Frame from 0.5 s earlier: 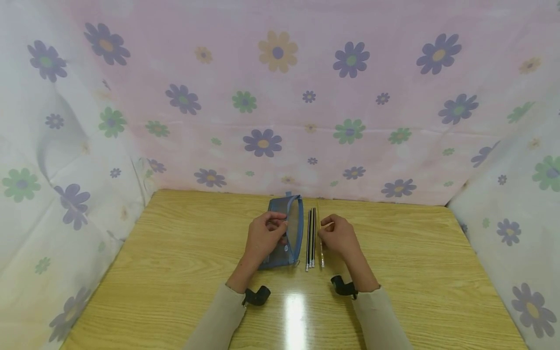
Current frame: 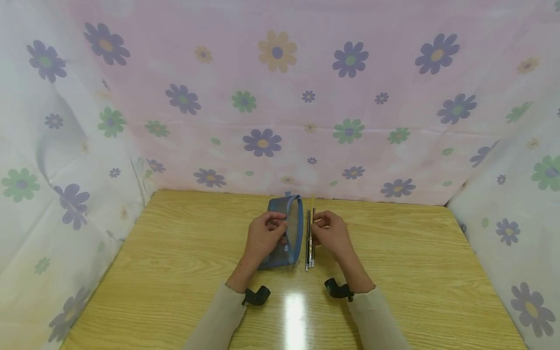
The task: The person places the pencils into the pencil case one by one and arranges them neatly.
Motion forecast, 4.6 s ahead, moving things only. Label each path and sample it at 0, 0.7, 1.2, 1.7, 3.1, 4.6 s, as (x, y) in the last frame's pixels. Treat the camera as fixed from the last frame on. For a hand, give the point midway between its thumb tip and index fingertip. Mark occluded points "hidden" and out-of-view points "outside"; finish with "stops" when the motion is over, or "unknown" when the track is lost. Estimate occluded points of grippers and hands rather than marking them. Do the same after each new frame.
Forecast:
yellow pencil: (312, 231) (301, 231) (299, 231) hidden hidden hidden
right hand: (306, 221) (296, 222) (294, 224) (292, 225) (310, 223) (316, 233)

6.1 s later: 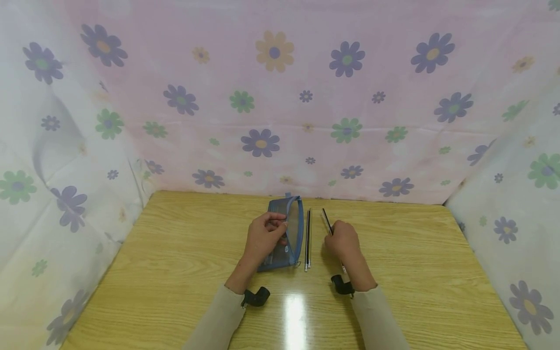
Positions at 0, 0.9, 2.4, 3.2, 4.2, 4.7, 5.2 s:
dark pencil: (334, 239) (324, 234) (302, 231) (297, 230) hidden hidden hidden
right hand: (326, 239) (318, 227) (297, 223) (293, 222) (291, 224) (299, 220) (306, 223)

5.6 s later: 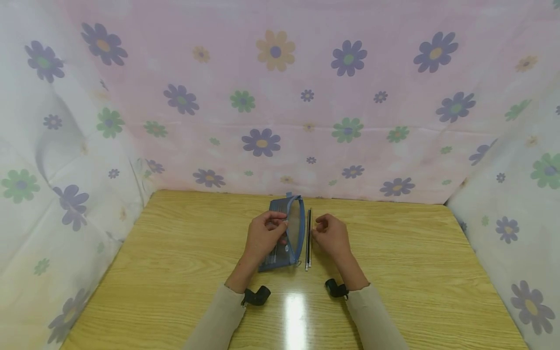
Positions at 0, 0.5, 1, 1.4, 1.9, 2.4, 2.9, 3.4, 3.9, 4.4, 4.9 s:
yellow pencil: (312, 238) (312, 238) (320, 238) (322, 237) (321, 237) (322, 235) (323, 235) (317, 236) (308, 232) (303, 231) (300, 230)
right hand: (309, 227) (311, 230) (316, 235) (320, 241) (320, 242) (318, 239) (317, 231) (309, 231) (301, 229) (296, 226) (293, 225)

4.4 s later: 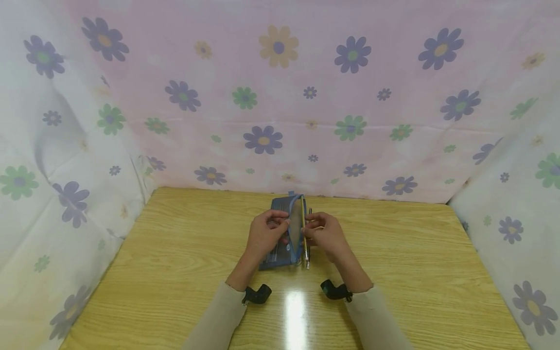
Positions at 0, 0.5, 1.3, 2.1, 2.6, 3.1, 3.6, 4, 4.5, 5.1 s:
dark striped pencil: (310, 239) (310, 239) (310, 239) (310, 239) (310, 239) (310, 239) (315, 239) (318, 238) stops
right hand: (298, 224) (295, 223) (294, 223) (305, 222) (307, 226) (306, 236) (309, 242) (313, 242) (315, 238) (313, 231)

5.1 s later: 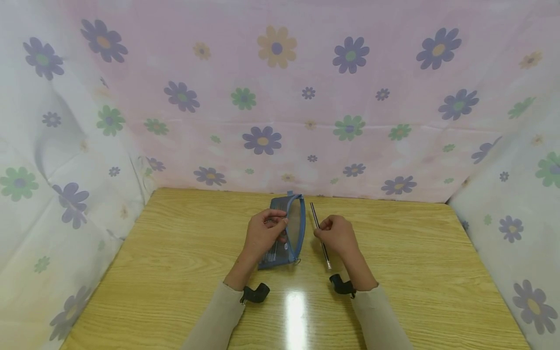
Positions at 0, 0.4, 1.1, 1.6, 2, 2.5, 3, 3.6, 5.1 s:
dark striped pencil: (320, 235) (318, 233) (309, 229) (307, 229) (304, 229) (302, 227) (298, 228) hidden hidden
left hand: (282, 219) (281, 219) (283, 218) (285, 220) (286, 220) (286, 220) (287, 220) (286, 220) (301, 227)
right hand: (312, 231) (311, 228) (302, 224) (300, 224) (299, 223) (296, 222) (295, 224) (296, 223) (329, 223)

